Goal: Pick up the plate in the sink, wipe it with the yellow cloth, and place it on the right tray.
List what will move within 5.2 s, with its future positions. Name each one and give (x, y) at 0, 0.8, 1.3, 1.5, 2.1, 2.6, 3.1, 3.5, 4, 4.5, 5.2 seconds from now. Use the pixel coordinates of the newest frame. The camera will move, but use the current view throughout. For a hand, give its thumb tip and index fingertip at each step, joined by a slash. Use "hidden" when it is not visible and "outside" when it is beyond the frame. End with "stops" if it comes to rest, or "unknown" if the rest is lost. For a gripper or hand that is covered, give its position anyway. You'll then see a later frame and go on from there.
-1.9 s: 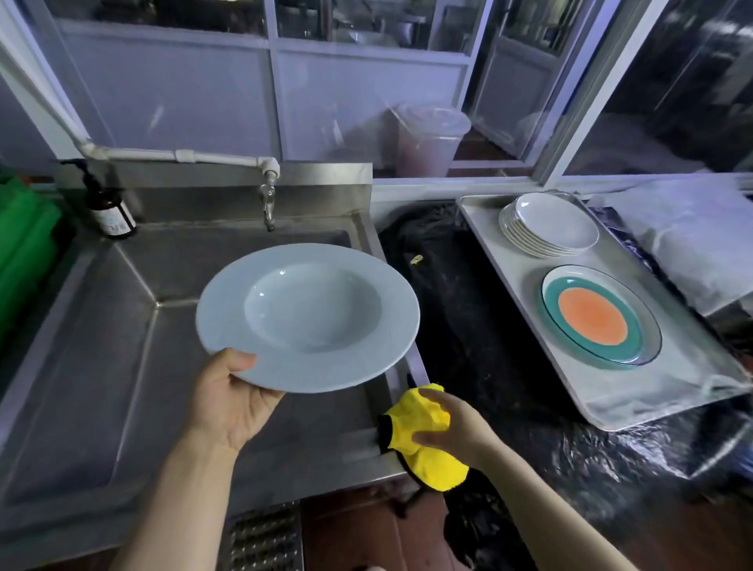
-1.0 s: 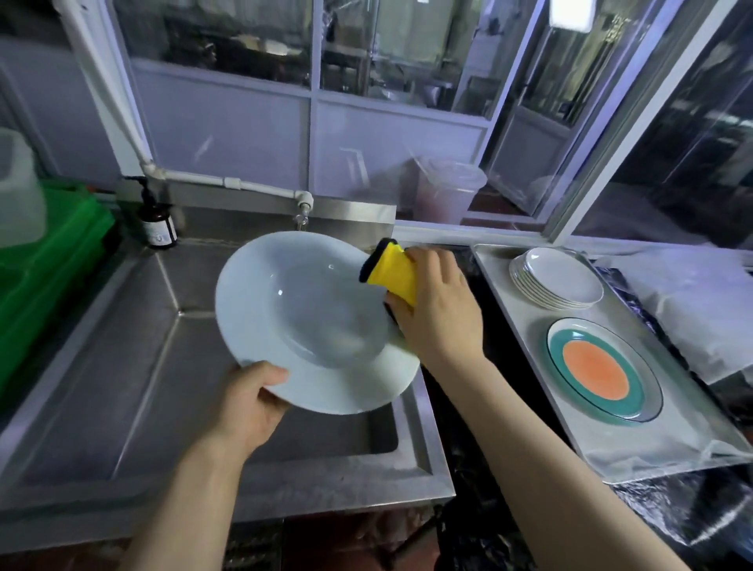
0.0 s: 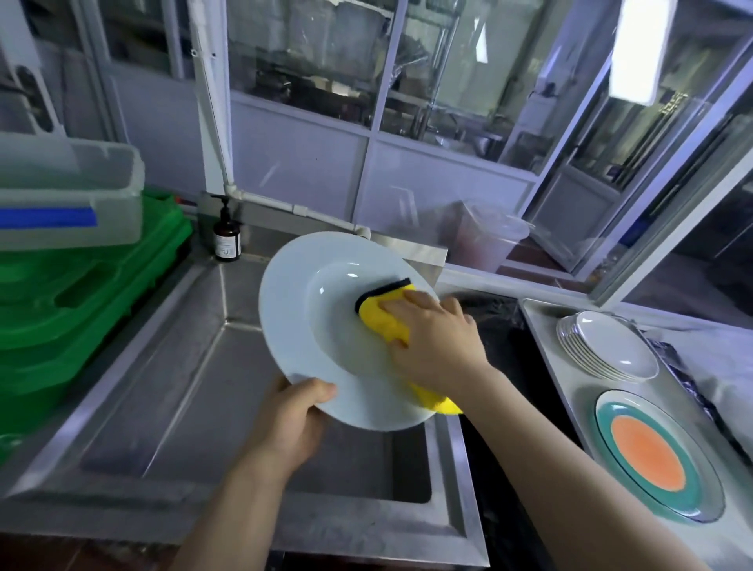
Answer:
pale blue wide-rimmed plate: (351, 328) (353, 325) (354, 335) (349, 332) (262, 287) (266, 235) (323, 197) (356, 193) (344, 183) (395, 191) (412, 210)
yellow cloth: (394, 330) (336, 344) (305, 296) (361, 268) (370, 343) (400, 308) (457, 309) (494, 282) (419, 237) (380, 278) (432, 224)
left hand: (331, 392)/(344, 349) (317, 391)/(331, 343) (312, 404)/(328, 369) (303, 397)/(325, 340) (251, 355)/(258, 299) (270, 324)/(265, 253) (292, 291)/(299, 206) (246, 148)/(300, 148) (319, 256)/(330, 201) (371, 293)/(384, 246) (393, 286)/(432, 226)
right hand: (396, 339)/(381, 297) (310, 340)/(310, 281) (292, 285)/(270, 241) (348, 242)/(330, 204) (355, 321)/(332, 285) (398, 271)/(398, 236) (436, 229)/(405, 224) (457, 222)/(441, 192) (408, 217)/(421, 191) (382, 190)/(376, 217) (471, 152)/(451, 165)

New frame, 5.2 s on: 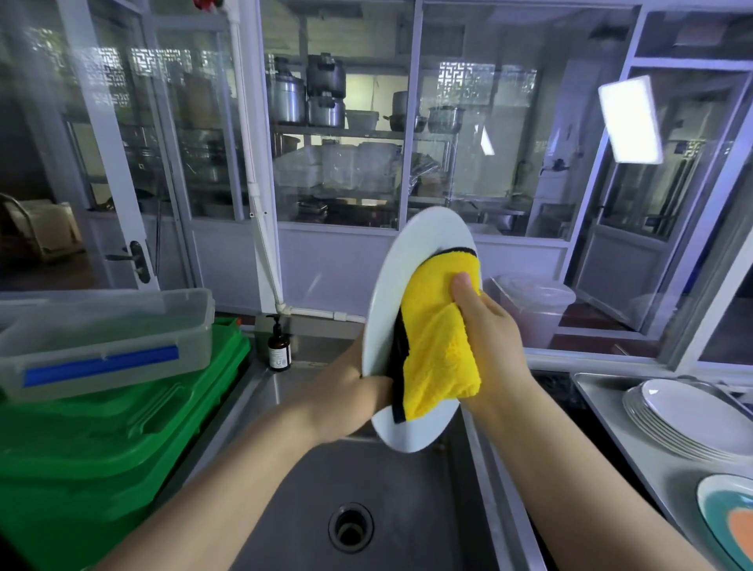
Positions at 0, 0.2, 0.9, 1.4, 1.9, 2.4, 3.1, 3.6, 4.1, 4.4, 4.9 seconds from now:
pale blue wide-rimmed plate: (414, 327) (410, 332) (413, 331) (407, 354) (347, 344) (350, 338) (363, 369) (372, 392) (387, 415) (390, 429) (375, 436)
yellow cloth: (434, 334) (423, 334) (425, 404) (450, 431) (487, 390) (395, 397) (453, 418) (461, 416) (474, 394) (426, 367) (359, 374)
left hand: (405, 395)/(433, 337) (394, 393)/(403, 379) (423, 395)/(427, 335) (321, 344)/(339, 342) (317, 366)/(313, 332) (334, 371)/(354, 344) (330, 401)/(329, 361) (339, 427)/(335, 384) (357, 459)/(361, 409) (364, 468)/(367, 425) (354, 462)/(356, 425)
right hand: (454, 275)/(441, 287) (431, 277)/(424, 279) (390, 333)/(386, 336) (476, 353)/(453, 334) (492, 363)/(512, 315) (363, 425)/(351, 381) (436, 377)/(425, 363) (455, 404)/(435, 347) (472, 359)/(440, 323) (443, 383)/(384, 357) (376, 413)/(324, 382)

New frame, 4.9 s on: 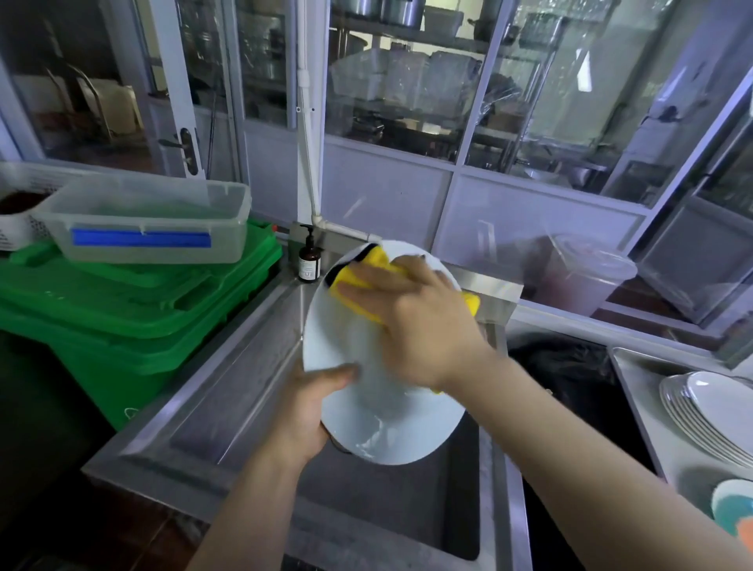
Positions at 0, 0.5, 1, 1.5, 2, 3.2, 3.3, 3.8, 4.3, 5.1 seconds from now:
pale blue wide-rimmed plate: (382, 353) (378, 353) (372, 358) (345, 345) (334, 345) (360, 320) (364, 309) (392, 315) (371, 273) (342, 308)
yellow cloth: (376, 286) (399, 290) (420, 344) (372, 361) (350, 377) (467, 417) (475, 410) (528, 398) (456, 325) (383, 352)
left hand: (356, 372)/(366, 339) (348, 372)/(357, 345) (338, 376)/(348, 343) (319, 365)/(331, 331) (304, 365)/(316, 329) (286, 337)/(306, 309) (264, 312)/(298, 288) (310, 268)/(335, 263) (367, 289)/(356, 270) (351, 316)/(358, 297)
right hand: (387, 330)/(339, 287) (409, 308)/(371, 270) (439, 320)/(402, 280) (407, 367)/(360, 328) (400, 377)/(352, 349) (462, 325)/(443, 319) (470, 317)/(448, 309) (499, 310)/(478, 305) (459, 294)/(463, 257) (396, 345)/(386, 303)

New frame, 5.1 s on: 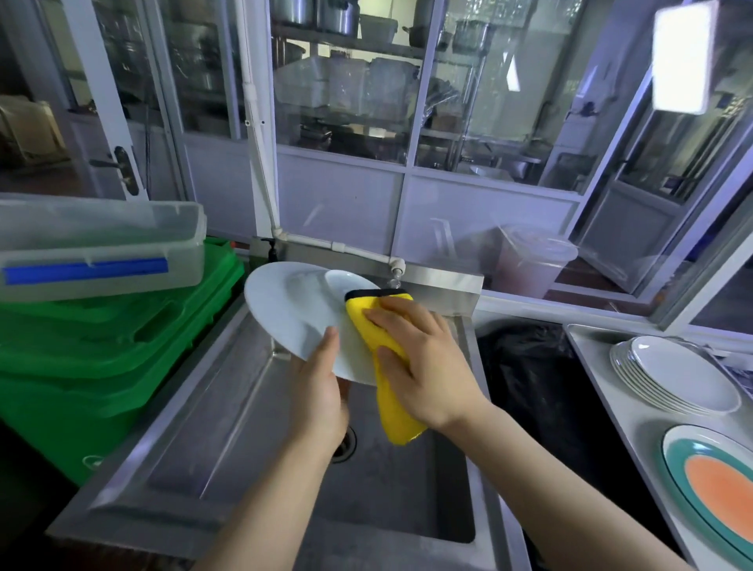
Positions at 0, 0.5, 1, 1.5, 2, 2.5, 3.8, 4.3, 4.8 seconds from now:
pale blue wide-rimmed plate: (324, 320) (333, 348) (347, 390) (348, 432) (350, 403) (375, 360) (409, 379) (419, 373) (437, 379)
yellow cloth: (386, 359) (410, 394) (493, 485) (494, 566) (486, 520) stops
left hand: (333, 327)/(338, 308) (326, 348)/(336, 333) (321, 390)/(323, 365) (325, 431)/(323, 405) (343, 413)/(351, 396) (389, 370)/(392, 362) (344, 419)/(371, 394) (349, 422)/(381, 379) (375, 430)/(400, 386)
right hand: (381, 349)/(367, 310) (404, 386)/(380, 353) (481, 458)/(469, 427) (467, 551)/(461, 515) (391, 486)/(393, 404) (396, 432)/(400, 362) (454, 427)/(441, 396) (477, 431)/(461, 396) (521, 401)/(486, 391)

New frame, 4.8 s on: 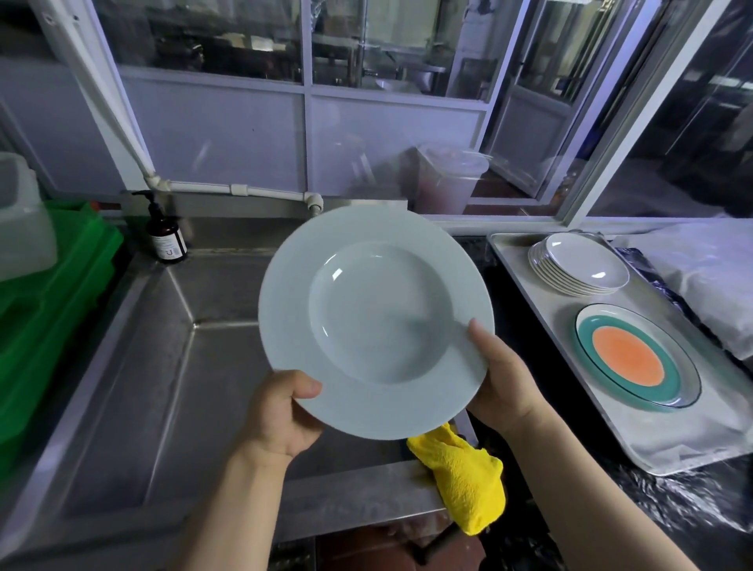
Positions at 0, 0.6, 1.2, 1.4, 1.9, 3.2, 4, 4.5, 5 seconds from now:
pale blue wide-rimmed plate: (376, 320) (324, 329) (298, 320) (288, 327) (301, 340) (329, 360) (319, 382) (325, 390) (425, 390)
yellow cloth: (462, 476) (449, 464) (358, 388) (348, 390) (400, 384) (353, 382) (443, 430) (434, 474) (438, 460)
left hand: (318, 393)/(337, 339) (329, 397)/(319, 403) (323, 386)/(327, 347) (313, 393)/(318, 358) (308, 406)/(312, 368) (330, 415)/(300, 412) (307, 435)/(298, 417) (287, 441)/(299, 424) (392, 437)/(415, 413)
right hand: (465, 323)/(428, 319) (455, 472)/(438, 429) (380, 433)/(343, 379) (378, 421)/(337, 398) (424, 409)/(395, 381) (372, 404)/(353, 388) (469, 435)/(451, 399) (436, 451)/(445, 421) (476, 392)/(477, 390)

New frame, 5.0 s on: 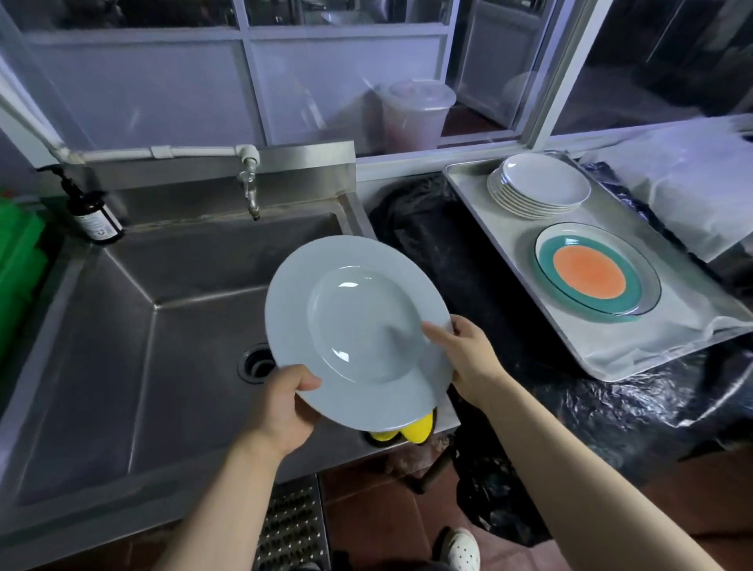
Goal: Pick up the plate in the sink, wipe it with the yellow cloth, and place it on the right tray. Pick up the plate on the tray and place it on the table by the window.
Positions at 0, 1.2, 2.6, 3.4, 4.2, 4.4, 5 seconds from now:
pale blue wide-rimmed plate: (359, 332) (602, 279) (595, 273) (625, 265) outside outside hidden
teal and orange plate stack: (592, 271) (592, 271) hidden hidden (740, 564) outside hidden
left hand: (319, 382)/(338, 355) (568, 263)/(575, 250) (557, 259)/(516, 248) (578, 256)/(558, 235) outside outside unknown
right hand: (419, 327)/(423, 326) (641, 288)/(666, 269) (621, 273)/(646, 253) (659, 264)/(683, 229) outside unknown

